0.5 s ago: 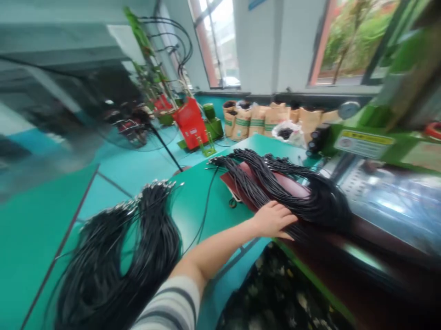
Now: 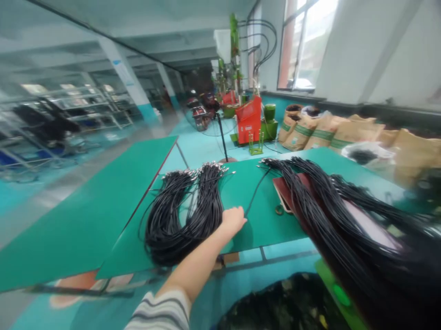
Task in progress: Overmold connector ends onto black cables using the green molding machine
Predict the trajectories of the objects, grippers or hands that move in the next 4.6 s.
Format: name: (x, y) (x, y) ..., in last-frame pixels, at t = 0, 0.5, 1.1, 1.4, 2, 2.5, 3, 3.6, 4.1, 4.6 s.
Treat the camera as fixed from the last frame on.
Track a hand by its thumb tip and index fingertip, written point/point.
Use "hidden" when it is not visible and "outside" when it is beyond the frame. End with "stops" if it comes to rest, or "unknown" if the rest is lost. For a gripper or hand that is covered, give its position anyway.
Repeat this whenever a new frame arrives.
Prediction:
few black cables with bare metal tips: (248, 209) (228, 252) (207, 201) (211, 210) (177, 210) (206, 224) (190, 230) (206, 214) (210, 244) (327, 249)
left hand: (248, 219)/(243, 213) (226, 263)/(224, 266) (205, 201)/(204, 192) (172, 185)/(168, 189) (140, 205)/(147, 211) (174, 231)/(173, 238) (202, 232)/(201, 214) (146, 262)/(161, 253) (219, 189)/(223, 190) (328, 253)/(325, 263)

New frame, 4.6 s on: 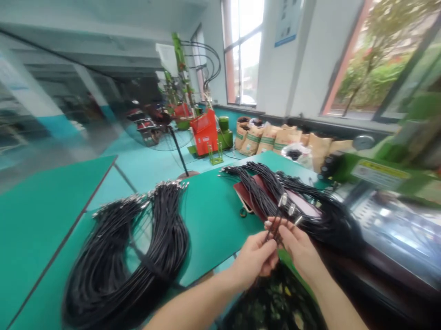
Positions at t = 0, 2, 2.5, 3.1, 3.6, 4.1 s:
few black cables with bare metal tips: (274, 234) (240, 247) (264, 188) (370, 298) hidden hidden
left hand: (276, 237)/(277, 246) (205, 217)/(195, 218) (241, 148)/(235, 149) (292, 219)/(295, 213) (347, 297)/(350, 279) (351, 298)/(346, 279)

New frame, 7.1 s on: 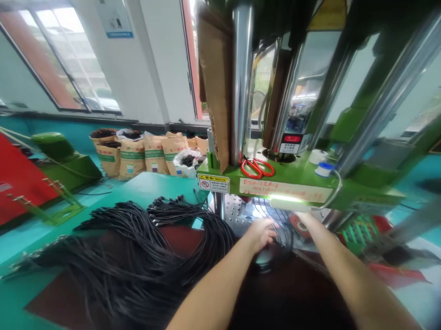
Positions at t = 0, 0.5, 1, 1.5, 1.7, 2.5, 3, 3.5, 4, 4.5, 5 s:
small bunch of black cables with molded ends: (281, 240) (282, 233) (293, 250) (291, 245) (291, 246) (284, 251) (287, 281) (279, 306) (207, 284) (180, 206) (140, 211)
dark metal connector holder bar: hidden hidden hidden hidden hidden (262, 219) (260, 225) (268, 228) (281, 236) hidden hidden
left hand: (274, 220)/(273, 220) (281, 215)/(277, 208) (292, 227)/(299, 226) (291, 225)/(296, 225) (291, 226)/(297, 226) (287, 237)/(291, 239) (289, 255)/(299, 263) (288, 276)/(297, 288) (215, 243)/(224, 252) (183, 200)/(180, 202) (145, 202)/(128, 202)

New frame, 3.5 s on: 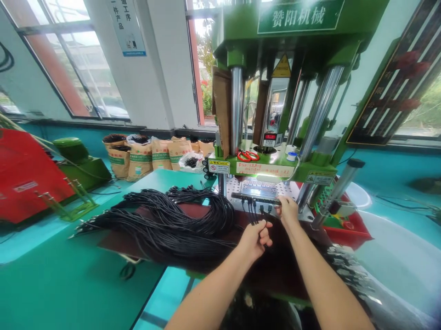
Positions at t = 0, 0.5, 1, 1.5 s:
small bunch of black cables with molded ends: (259, 233) (219, 209) (194, 189) (165, 192)
dark metal connector holder bar: (256, 199) (266, 205) hidden hidden
left hand: (266, 220)/(271, 225) (221, 193)/(227, 198) (196, 184)/(192, 186) (167, 185)/(154, 186)
right hand: (279, 197)/(279, 199) (286, 203)/(288, 206) unknown

